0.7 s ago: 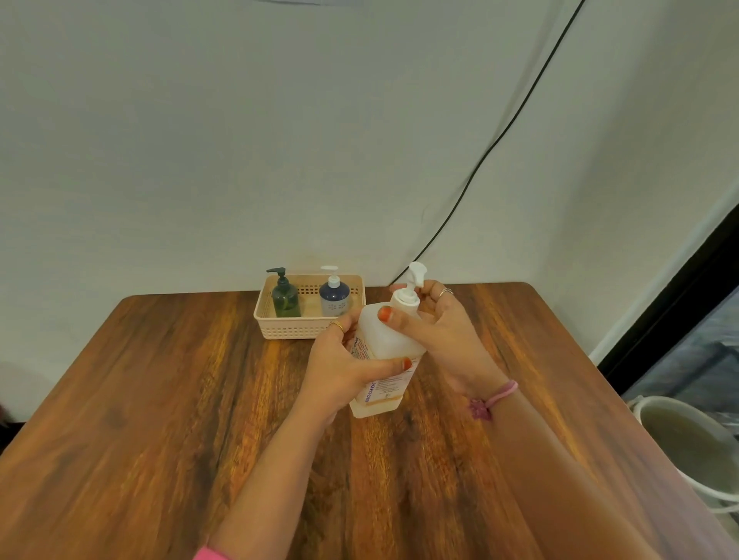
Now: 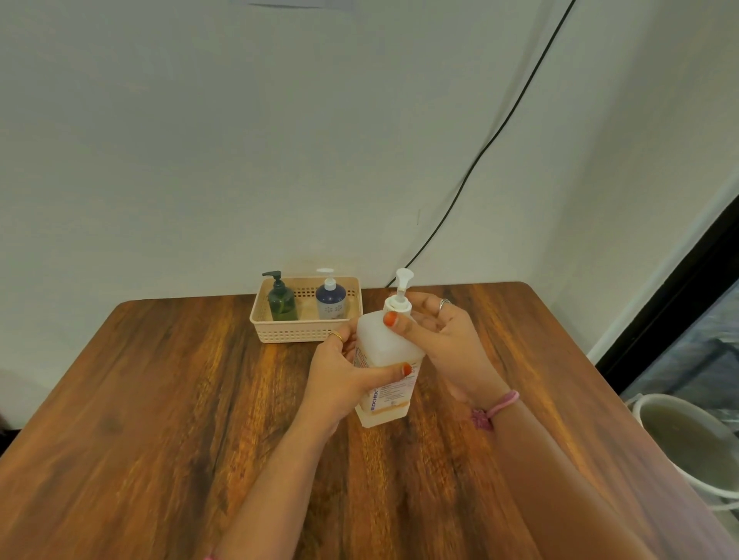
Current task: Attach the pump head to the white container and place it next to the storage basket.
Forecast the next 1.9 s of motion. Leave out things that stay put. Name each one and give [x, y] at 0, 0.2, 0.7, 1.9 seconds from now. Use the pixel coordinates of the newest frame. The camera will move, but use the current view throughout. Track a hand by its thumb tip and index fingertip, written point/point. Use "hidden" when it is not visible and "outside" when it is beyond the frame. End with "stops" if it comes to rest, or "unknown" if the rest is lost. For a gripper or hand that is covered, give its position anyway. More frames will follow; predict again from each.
white pump bottle: [387, 359] [389, 355] [399, 333] [398, 290]
left hand: [406, 372]/[374, 321] [409, 372]/[383, 322] [418, 345]/[385, 299] [386, 299]/[381, 285]
right hand: [390, 320]/[392, 297] [389, 318]/[391, 298] [421, 342]/[417, 317] [407, 292]/[409, 282]

